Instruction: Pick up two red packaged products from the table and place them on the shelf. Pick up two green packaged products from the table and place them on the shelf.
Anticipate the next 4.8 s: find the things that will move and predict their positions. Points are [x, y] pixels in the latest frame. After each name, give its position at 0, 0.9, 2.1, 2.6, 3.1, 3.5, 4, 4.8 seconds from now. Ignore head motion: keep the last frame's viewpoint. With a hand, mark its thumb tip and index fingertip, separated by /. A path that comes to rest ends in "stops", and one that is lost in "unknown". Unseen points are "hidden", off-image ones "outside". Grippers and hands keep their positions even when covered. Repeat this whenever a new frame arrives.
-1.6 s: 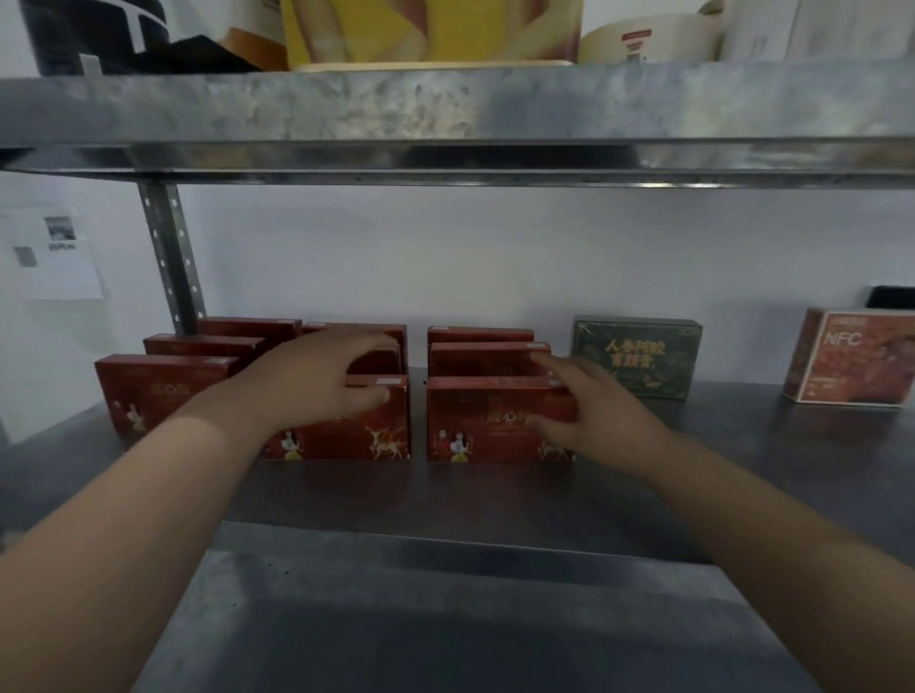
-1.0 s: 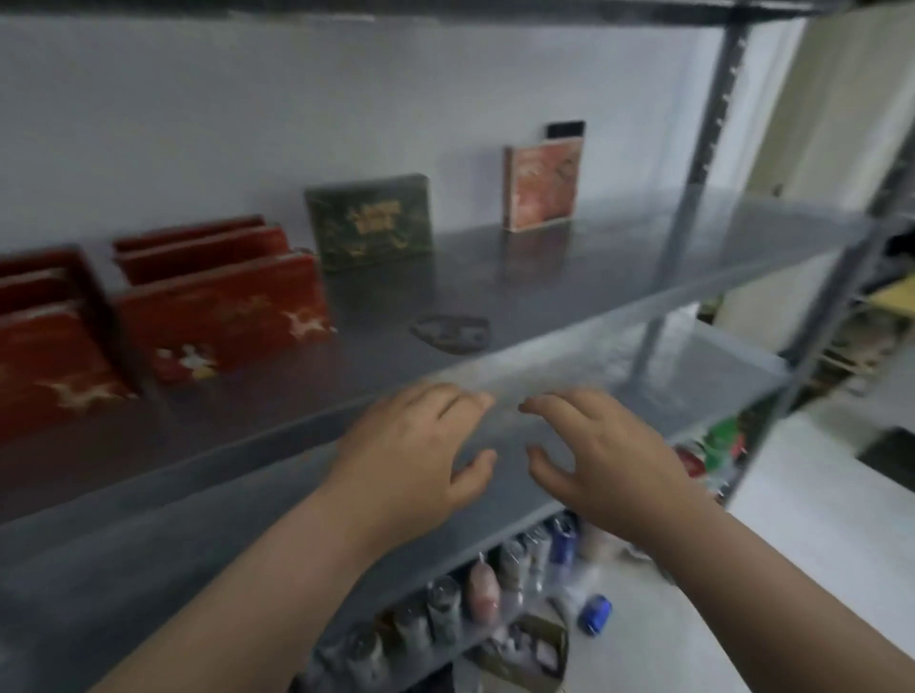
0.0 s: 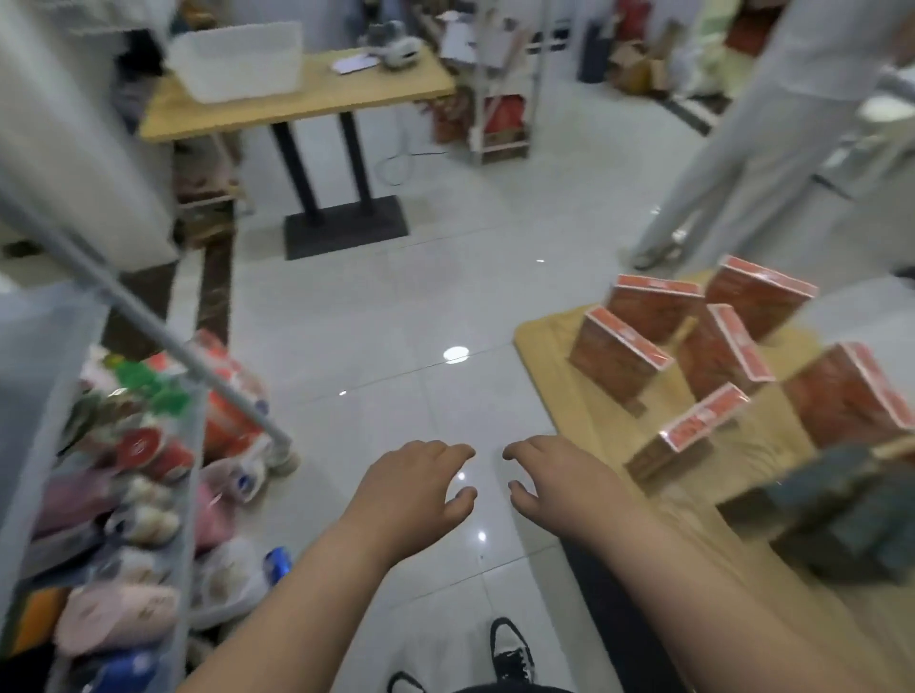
dark green box with gold lettering: [793, 490] [878, 493] [871, 460] [786, 356] [367, 394] outside hidden hidden
dark green box with gold lettering: [846, 522] outside outside outside [561, 326] [62, 378] outside hidden
left hand: [474, 476]/[475, 436] [810, 526]/[810, 478] [839, 435]/[821, 427] [715, 305]/[716, 282] [252, 387]/[251, 350] outside unknown
right hand: [511, 475]/[504, 444] [881, 581]/[886, 543] outside outside [590, 273]/[592, 243] [112, 277]/[81, 235] outside unknown

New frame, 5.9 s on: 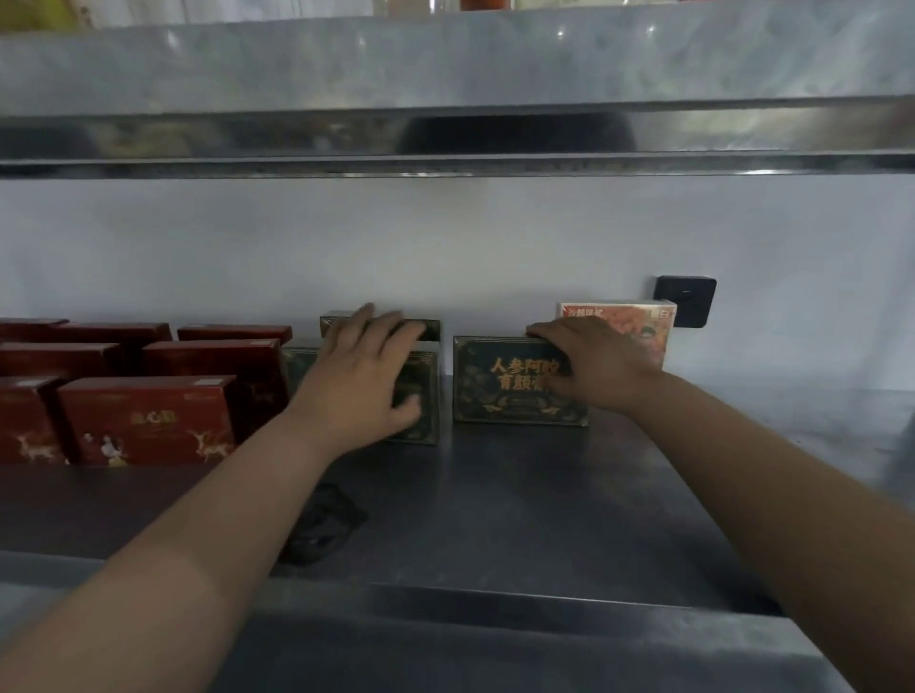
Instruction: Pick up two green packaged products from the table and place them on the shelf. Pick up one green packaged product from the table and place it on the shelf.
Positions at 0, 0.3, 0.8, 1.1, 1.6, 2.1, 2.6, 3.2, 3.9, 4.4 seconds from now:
orange NFC box: [618, 329] [606, 352] [658, 353] [683, 353] [692, 348] stops
left hand: [411, 399]/[413, 327] [566, 432]/[572, 389] [587, 453]/[577, 413] [587, 453]/[575, 416] [505, 390]/[501, 361] [435, 396]/[417, 339] [449, 384]/[440, 331] [546, 637]/[567, 560] unknown
right hand: [541, 379]/[532, 327] [623, 318]/[616, 291] [696, 334]/[678, 311] [705, 336]/[694, 303] [532, 380]/[518, 324] [536, 365]/[524, 314] [536, 380]/[523, 329] [607, 651]/[613, 591] unknown

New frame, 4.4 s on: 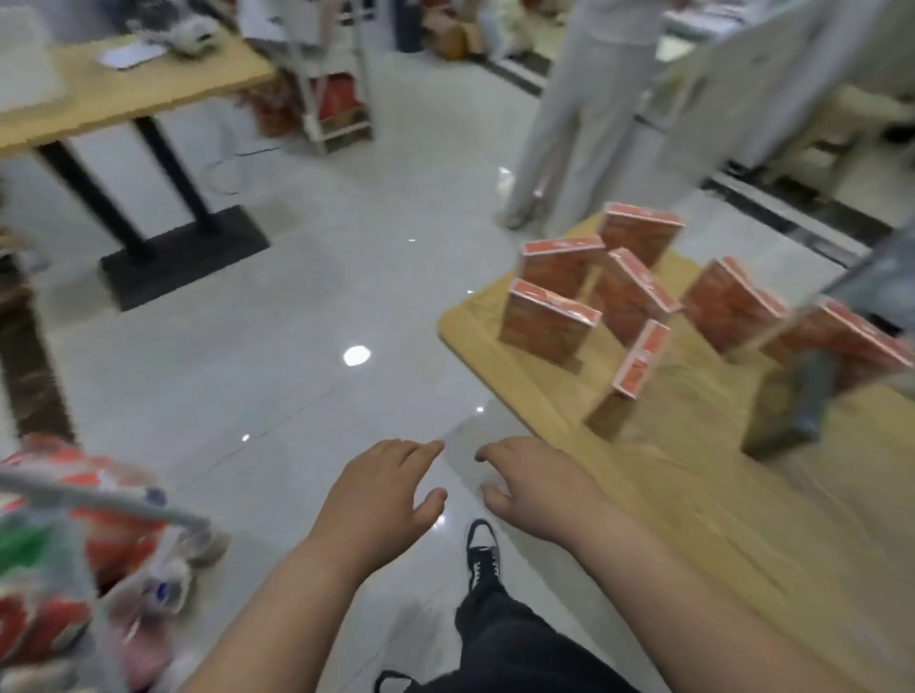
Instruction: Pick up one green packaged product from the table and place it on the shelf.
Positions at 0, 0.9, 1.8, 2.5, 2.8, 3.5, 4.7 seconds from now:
dark green box with gold lettering: [791, 404] [901, 400] [831, 406] [586, 480] [287, 600] hidden hidden
left hand: [441, 484]/[439, 438] [773, 458]/[767, 427] [692, 448]/[681, 424] [464, 530]/[445, 494] outside/[169, 683] unknown
right hand: [484, 478]/[476, 445] [825, 426]/[869, 419] [800, 448]/[809, 426] [580, 455]/[570, 425] [317, 491]/[298, 465] unknown

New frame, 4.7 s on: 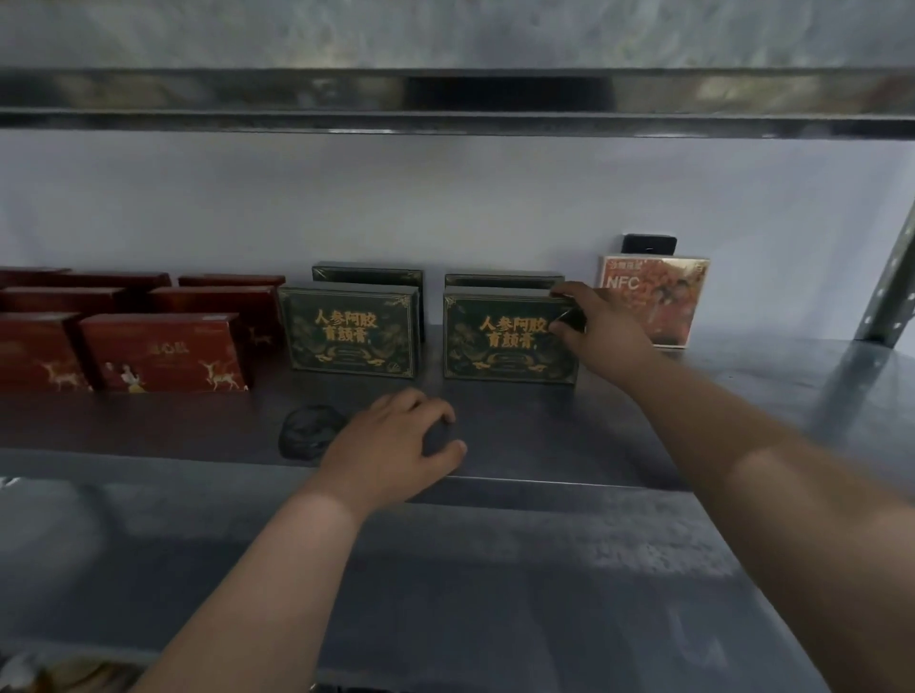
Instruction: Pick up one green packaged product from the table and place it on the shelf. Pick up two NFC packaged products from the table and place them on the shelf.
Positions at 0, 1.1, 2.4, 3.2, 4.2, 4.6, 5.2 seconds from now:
left hand: [463, 444]/[453, 419] outside unknown
right hand: [555, 326]/[557, 289] outside unknown

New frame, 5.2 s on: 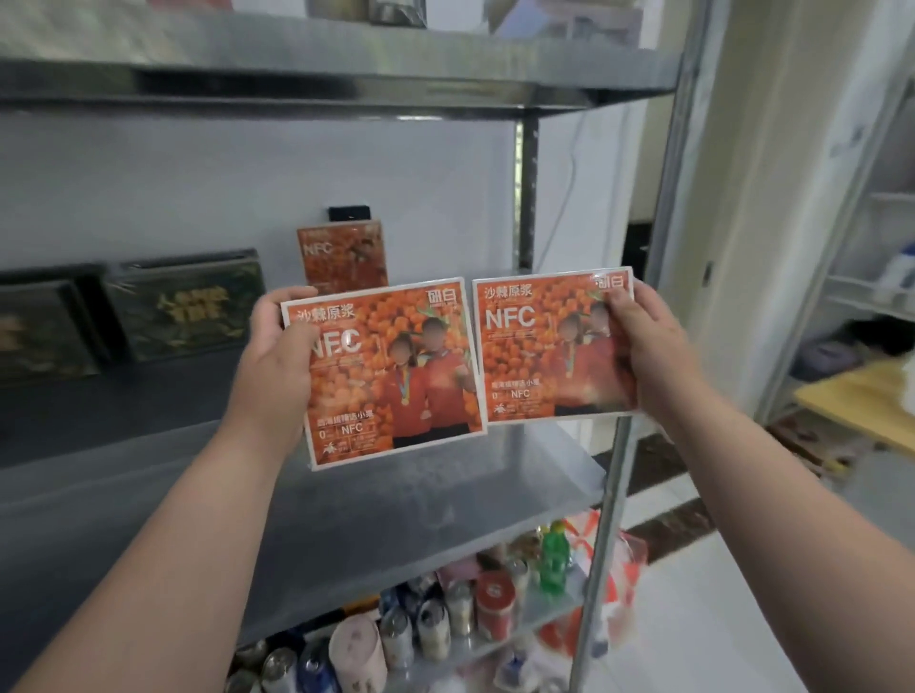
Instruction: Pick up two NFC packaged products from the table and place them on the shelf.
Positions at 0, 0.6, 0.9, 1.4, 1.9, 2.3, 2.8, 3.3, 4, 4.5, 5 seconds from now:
orange NFC box: [386, 373] [363, 288] [371, 286] [367, 286] [361, 285] [360, 284] [362, 281] [378, 290] stops
orange NFC box: [556, 346] [494, 263] [478, 257] [459, 259] [451, 260] [440, 254] stops
left hand: [312, 324]/[319, 294] [318, 253]/[308, 224] [331, 263]/[324, 231] [346, 269]/[344, 224] [354, 302]/[347, 239] [356, 294]/[347, 234] [375, 273]/[361, 219] [456, 312]/[455, 277] outside unknown
right hand: [611, 297]/[595, 292] [528, 213]/[533, 206] [506, 213]/[514, 206] [478, 235]/[483, 199] [459, 254]/[459, 218] [449, 253]/[439, 217] [441, 251]/[435, 205] [484, 312]/[481, 296] outside unknown

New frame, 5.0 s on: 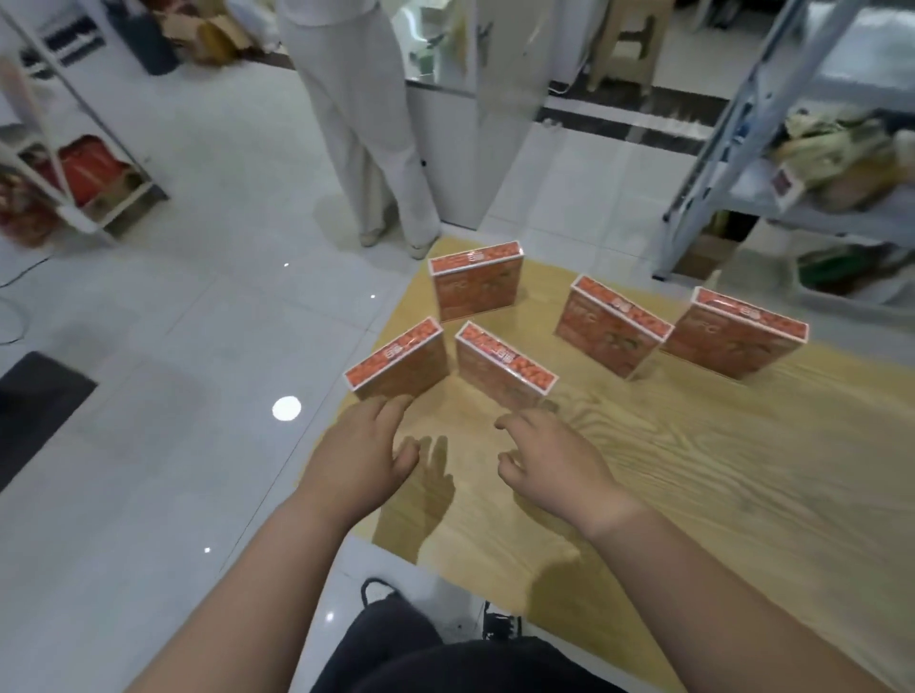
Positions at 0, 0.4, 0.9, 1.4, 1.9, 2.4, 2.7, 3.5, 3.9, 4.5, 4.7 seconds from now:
orange NFC box: [399, 363] [406, 363] [400, 378] [432, 456] [306, 557] outside outside hidden hidden hidden hidden
orange NFC box: [505, 367] [502, 368] [506, 375] [519, 407] [394, 463] outside outside hidden hidden hidden hidden
left hand: [412, 443]/[408, 402] [376, 348]/[397, 313] [384, 357]/[427, 347] [398, 438]/[423, 412] [231, 552]/[227, 535] outside unknown
right hand: [502, 453]/[498, 419] [523, 393]/[542, 351] [524, 403]/[536, 380] [547, 434]/[557, 411] [402, 442]/[409, 423] outside outside unknown

